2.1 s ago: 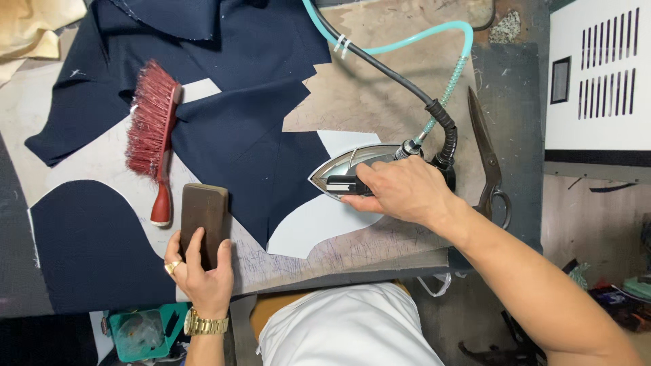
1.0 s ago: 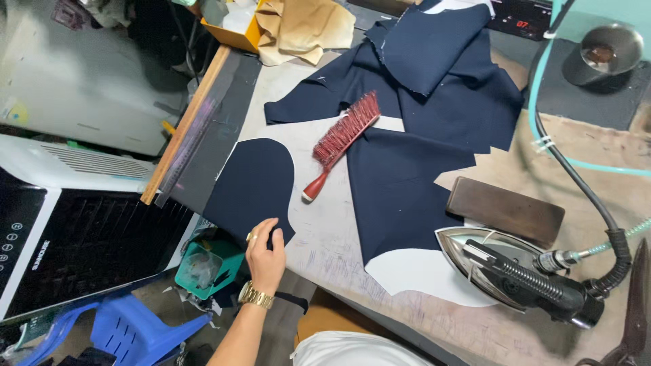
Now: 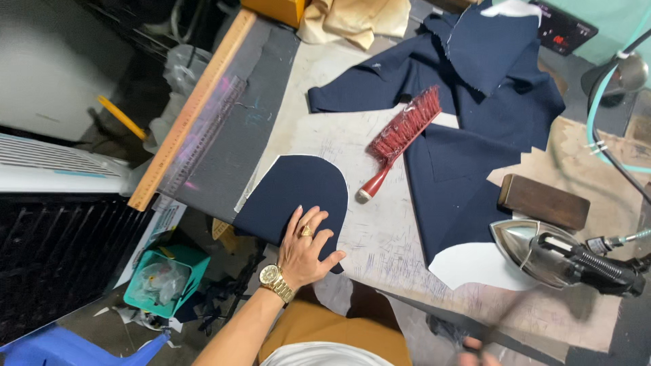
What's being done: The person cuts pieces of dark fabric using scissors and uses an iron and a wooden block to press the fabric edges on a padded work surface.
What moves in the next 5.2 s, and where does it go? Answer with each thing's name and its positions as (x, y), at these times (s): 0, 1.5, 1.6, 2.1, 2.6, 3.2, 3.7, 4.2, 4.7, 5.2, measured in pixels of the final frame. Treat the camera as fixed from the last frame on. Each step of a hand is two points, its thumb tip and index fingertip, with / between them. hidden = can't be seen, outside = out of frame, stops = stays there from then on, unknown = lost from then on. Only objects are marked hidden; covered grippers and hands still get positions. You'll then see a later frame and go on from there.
large tailor's scissors: (498, 325) (350, 270) (351, 270) (358, 270) (362, 269) (364, 259) (369, 251) (390, 260) (400, 276) (379, 281)
left hand: (345, 251)/(331, 235) (334, 239)/(328, 240) (334, 239)/(328, 240) (333, 239)/(328, 240) (335, 239)/(330, 241) (331, 240)/(328, 240) (330, 239)/(326, 238) (340, 252)/(331, 223) (360, 231)/(363, 221) (339, 231)/(331, 221)
right hand: (467, 346)/(462, 350) (331, 299)/(330, 303) (332, 301)/(329, 300) (344, 305)/(350, 317) (355, 307)/(355, 313) (360, 294)/(357, 301) (361, 284)/(362, 291) (399, 298)/(390, 307) (410, 313)/(401, 314) (400, 314)/(401, 331)

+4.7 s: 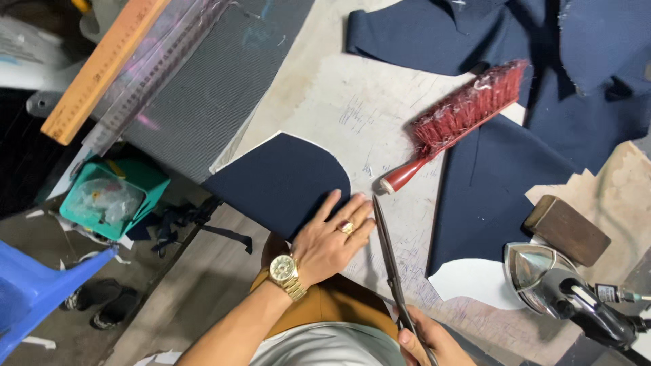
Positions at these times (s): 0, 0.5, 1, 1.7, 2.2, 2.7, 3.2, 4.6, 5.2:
large tailor's scissors: (394, 282) (373, 288) (368, 273) (355, 265) (363, 265) (371, 261) (375, 258) (387, 242) (392, 229)
left hand: (367, 233)/(374, 221) (342, 230)/(336, 216) (335, 217)/(334, 221) (333, 219)/(332, 221) (334, 219)/(333, 220) (332, 220)/(334, 220) (333, 223)/(334, 220) (331, 220)/(333, 220) (327, 217)/(330, 219)
right hand: (401, 334)/(384, 319) (393, 341)/(384, 345) (366, 323)/(355, 313) (337, 309)/(339, 299) (351, 311)/(359, 320) (363, 309)/(365, 310) (368, 302)/(374, 305) (390, 290)/(398, 294) (399, 275)/(399, 268)

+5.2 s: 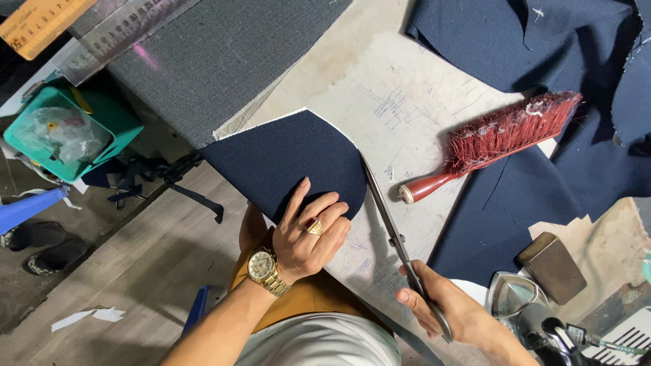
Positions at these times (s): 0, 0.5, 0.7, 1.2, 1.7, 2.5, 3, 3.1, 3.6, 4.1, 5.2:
large tailor's scissors: (397, 241) (406, 228) (408, 226) (412, 209) (409, 195) (405, 178) (399, 169) (396, 167) (407, 170) (433, 281) hidden
red hand brush: (494, 142) (494, 142) (494, 142) (494, 142) (494, 142) (494, 142) (494, 142) (494, 142) (494, 142) (494, 142) (286, 248)
navy fabric sleeve piece with rounded end: (290, 163) (290, 163) (290, 163) (290, 163) (290, 163) (290, 163) (290, 163) (290, 163) (290, 163) (334, 226) hidden
left hand: (344, 221)/(343, 222) (342, 221)/(342, 223) (342, 218)/(340, 222) (339, 218)/(340, 221) (337, 219)/(340, 220) (337, 215)/(338, 216) (336, 214)/(337, 218) (337, 214)/(338, 216) (351, 219)/(339, 203) (365, 310)/(355, 311) (251, 285)/(252, 267)
right hand: (398, 292)/(394, 282) (416, 282)/(409, 265) (420, 280)/(425, 280) (429, 265)/(429, 251) (432, 253)/(440, 245) (436, 237)/(448, 230) (429, 230)/(440, 209) (426, 229)/(444, 213) (448, 247)/(438, 228) (340, 330)/(375, 277) unknown

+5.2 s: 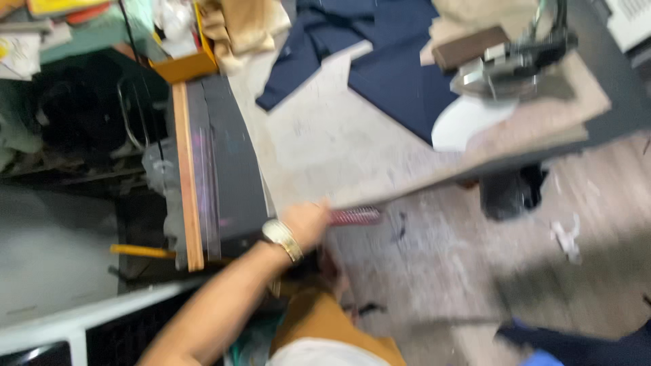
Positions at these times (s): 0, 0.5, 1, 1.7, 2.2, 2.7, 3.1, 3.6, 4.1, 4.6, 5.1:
large tailor's scissors: hidden hidden hidden outside (410, 49) (331, 49) (332, 50) (332, 50) (332, 50) (332, 50) (321, 51)
red hand brush: (341, 217) (299, 201) (375, 259) (258, 33) stops
navy fabric sleeve piece with rounded end: hidden hidden (602, 309) (344, 88) (278, 157) (283, 159) (262, 163) (281, 171) (268, 152) (282, 136) (268, 147)
left hand: (341, 240)/(336, 237) (270, 224)/(272, 221) (343, 226)/(350, 227) (287, 197)/(315, 184) (235, 174)/(226, 160) (230, 177)/(220, 169) (169, 172)/(171, 171) (211, 151)/(206, 147) (323, 146)/(324, 128) (398, 151)/(398, 135) (370, 161)/(362, 168)

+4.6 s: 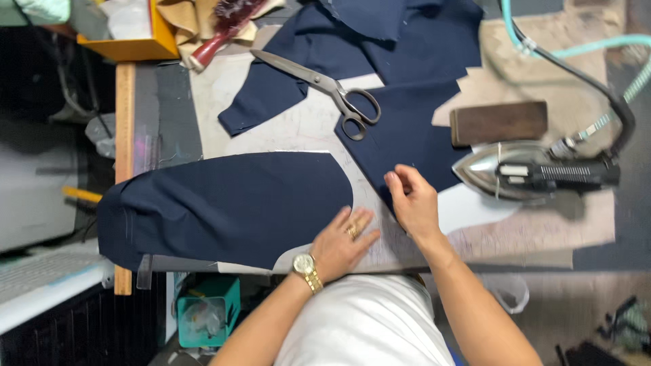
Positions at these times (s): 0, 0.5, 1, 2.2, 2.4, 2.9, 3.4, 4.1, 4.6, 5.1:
steam iron with black handle: (529, 173) (529, 173) (529, 173) (582, 201) (614, 217) (593, 210) (510, 191) (494, 208) (494, 207) (499, 209)
dark wooden block: (498, 123) (498, 123) (498, 123) (512, 140) (539, 199) (507, 111) (408, 157) (446, 140) (510, 151) (493, 146)
large tailor's scissors: (325, 85) (314, 81) (349, 196) (333, 142) (333, 142) (333, 142) (333, 142) (333, 142) (333, 142) (322, 142)
navy fabric sleeve piece with rounded end: (229, 210) (224, 212) (217, 226) (226, 220) stops
left hand: (365, 237)/(371, 220) (332, 241)/(323, 242) (285, 219)/(280, 208) (481, 162)/(505, 137) (506, 212)/(531, 192) (480, 133)/(498, 108) (405, 188)/(403, 162) (438, 167)/(440, 144) (478, 157)/(504, 135) (329, 155)/(314, 157)
right hand: (389, 175)/(393, 168) (352, 124)/(348, 112) (369, 229)/(371, 213) (575, 212)/(605, 208) (621, 213)/(629, 209) (593, 205)/(592, 191) (503, 196)/(522, 193) (489, 222)/(507, 216) (492, 213)/(505, 205) (426, 226)/(422, 221)

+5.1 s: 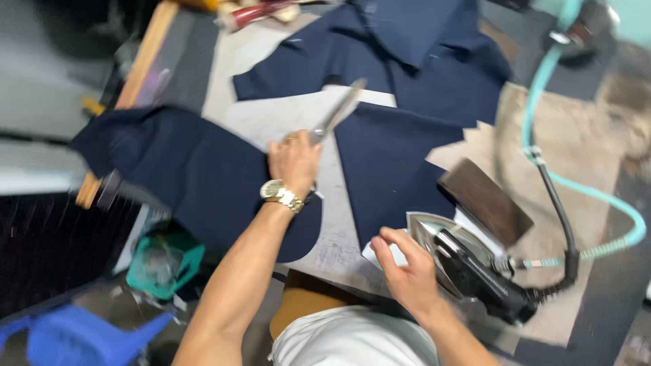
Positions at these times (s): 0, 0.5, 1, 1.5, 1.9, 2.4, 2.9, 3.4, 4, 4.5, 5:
large tailor's scissors: (320, 132) (350, 233) (350, 280) (348, 262) (348, 263) (346, 262) (344, 263) (335, 247) (327, 240) (324, 234) (351, 263)
navy fabric sleeve piece with rounded end: (198, 178) (182, 186) (182, 200) (182, 200) (182, 200) (182, 200) (182, 200) (182, 200) (182, 200) (182, 200) (147, 164)
left hand: (323, 148)/(307, 144) (336, 234)/(324, 207) (307, 246)/(297, 230) (295, 240)/(301, 240) (297, 240)/(304, 240) (299, 241)/(303, 240) (298, 241)/(302, 240) (297, 242)/(302, 242) (295, 242)/(302, 241) (297, 243)/(302, 240) (195, 216)/(196, 213)
right hand: (379, 243)/(379, 238) (354, 284)/(352, 272) (370, 310)/(380, 324) (354, 300)/(358, 291) (351, 302)/(361, 291) (349, 303)/(358, 293) (350, 302)/(353, 299) (337, 287)/(348, 278) (332, 281)/(341, 271) (327, 274)/(338, 269) (357, 306)/(366, 287)

